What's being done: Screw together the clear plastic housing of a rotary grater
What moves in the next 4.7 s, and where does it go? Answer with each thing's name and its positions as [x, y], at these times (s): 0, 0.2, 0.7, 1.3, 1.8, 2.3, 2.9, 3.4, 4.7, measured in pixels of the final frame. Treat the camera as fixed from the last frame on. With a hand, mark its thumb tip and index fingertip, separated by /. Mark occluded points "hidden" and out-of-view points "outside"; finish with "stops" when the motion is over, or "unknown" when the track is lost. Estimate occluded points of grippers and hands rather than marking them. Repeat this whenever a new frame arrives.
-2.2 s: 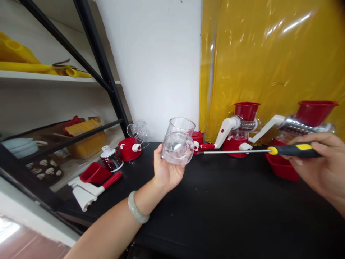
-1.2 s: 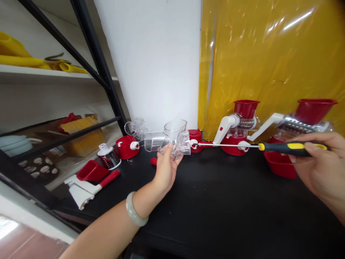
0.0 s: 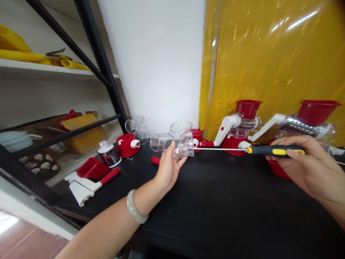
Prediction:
left hand: [174, 142]/[177, 144] [173, 142]/[176, 144] [175, 143]/[178, 144] [175, 143]/[177, 144] [176, 143]/[173, 145] stops
right hand: [282, 151]/[286, 145] [278, 154]/[279, 146] [285, 147]/[271, 145] [281, 145]/[270, 148] [276, 148]/[272, 149] [274, 151]/[271, 146] [276, 151]/[270, 145] [273, 148]/[265, 155] [271, 158]/[267, 148]

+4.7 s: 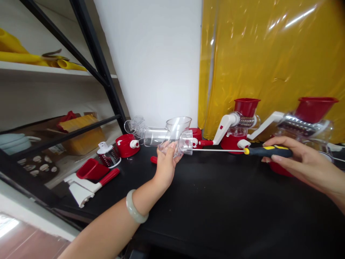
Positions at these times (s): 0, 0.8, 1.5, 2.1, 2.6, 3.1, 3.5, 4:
black and yellow screwdriver: [247, 151] [248, 150] [248, 151] [248, 152] [246, 150] [245, 152] [242, 155] [235, 163]
left hand: [174, 142]/[171, 144] [174, 142]/[171, 143] [174, 142]/[171, 144] [172, 142]/[169, 143] [172, 141]/[168, 142] [173, 141]/[168, 142] [175, 143]/[166, 142] [180, 138]/[170, 138]
right hand: [270, 156]/[266, 146] [267, 159]/[267, 152] [277, 152]/[274, 136] [276, 144]/[267, 145] [273, 152]/[268, 151] [270, 155]/[266, 151] [265, 149]/[261, 160] [243, 172]/[241, 167]

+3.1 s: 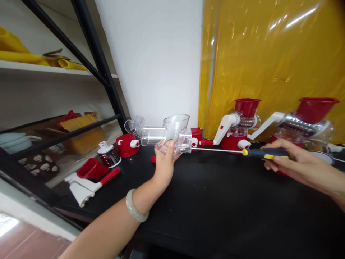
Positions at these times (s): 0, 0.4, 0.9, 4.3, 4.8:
clear plastic grater housing: [169, 135] [172, 135] [177, 134] [202, 166] [197, 167]
black and yellow screwdriver: [245, 152] [243, 156] [235, 163] [251, 165] [251, 164]
left hand: [173, 141]/[168, 142] [175, 143]/[166, 142] [180, 138]/[170, 138] [205, 153]/[198, 139] [201, 185]/[208, 158]
right hand: [270, 155]/[266, 151] [266, 149]/[262, 161] [243, 172]/[242, 167] [260, 172]/[256, 165] [258, 169]/[256, 165]

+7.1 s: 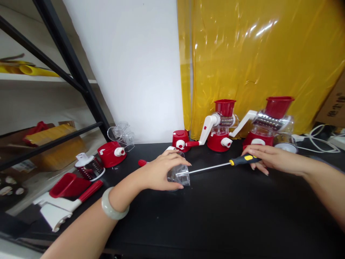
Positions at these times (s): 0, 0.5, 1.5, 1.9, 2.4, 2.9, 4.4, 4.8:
clear plastic grater housing: [179, 173] [179, 173] [178, 173] [178, 172] [170, 158] [171, 147] stops
black and yellow screwdriver: [231, 163] [232, 162] [233, 164] [231, 166] [229, 158] [225, 155] stops
left hand: [182, 190]/[190, 167] [182, 190]/[190, 167] [182, 191]/[190, 167] [180, 194]/[189, 161] [163, 174]/[168, 137] [162, 157]/[166, 137] stops
right hand: [247, 150]/[243, 158] [253, 157]/[247, 156] [254, 160]/[247, 163] [245, 158]/[247, 166] [246, 161]/[240, 155] [240, 156]/[233, 152] [240, 156]/[238, 146] [243, 155]/[241, 149]

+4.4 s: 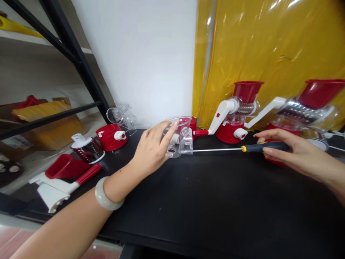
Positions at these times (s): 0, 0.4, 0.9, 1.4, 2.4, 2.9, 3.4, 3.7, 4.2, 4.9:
black and yellow screwdriver: [244, 149] [242, 147] [245, 145] [243, 145] [244, 143] [245, 143] [247, 143] [249, 146] [246, 146] [269, 127]
left hand: [168, 147]/[176, 122] [167, 146]/[175, 121] [170, 148]/[174, 122] [170, 147]/[173, 121] [170, 148]/[172, 120] [171, 148]/[172, 120] [171, 149]/[173, 120] [170, 149]/[174, 122] [168, 149]/[176, 123] [173, 151]/[160, 112]
right hand: [263, 150]/[257, 138] [266, 149]/[261, 142] [276, 144]/[274, 130] [275, 136]/[271, 130] [279, 137]/[277, 126] [280, 139]/[280, 125] [283, 135]/[282, 125] [288, 128]/[273, 135] [286, 130]/[269, 133] [312, 117]/[301, 123]

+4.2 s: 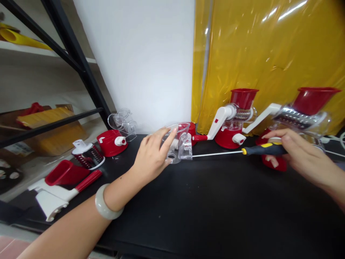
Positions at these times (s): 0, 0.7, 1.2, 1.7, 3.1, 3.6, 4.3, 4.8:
clear plastic grater housing: [179, 144] [174, 141] [181, 147] [182, 151] [179, 147] [180, 149] stops
black and yellow screwdriver: [244, 151] [266, 133] [269, 138] [266, 142] [250, 140] [254, 140] [256, 142] [256, 144]
left hand: [168, 154]/[175, 129] [173, 157]/[160, 119] [174, 160]/[169, 126] [177, 164]/[176, 131] [172, 159]/[174, 130] [173, 160]/[177, 132] stops
right hand: [282, 136]/[267, 139] [306, 123]/[297, 129] [313, 126]/[302, 131] [311, 128]/[300, 132] [285, 136]/[281, 126] [290, 136]/[287, 124] [294, 130]/[281, 131] [290, 130]/[276, 133]

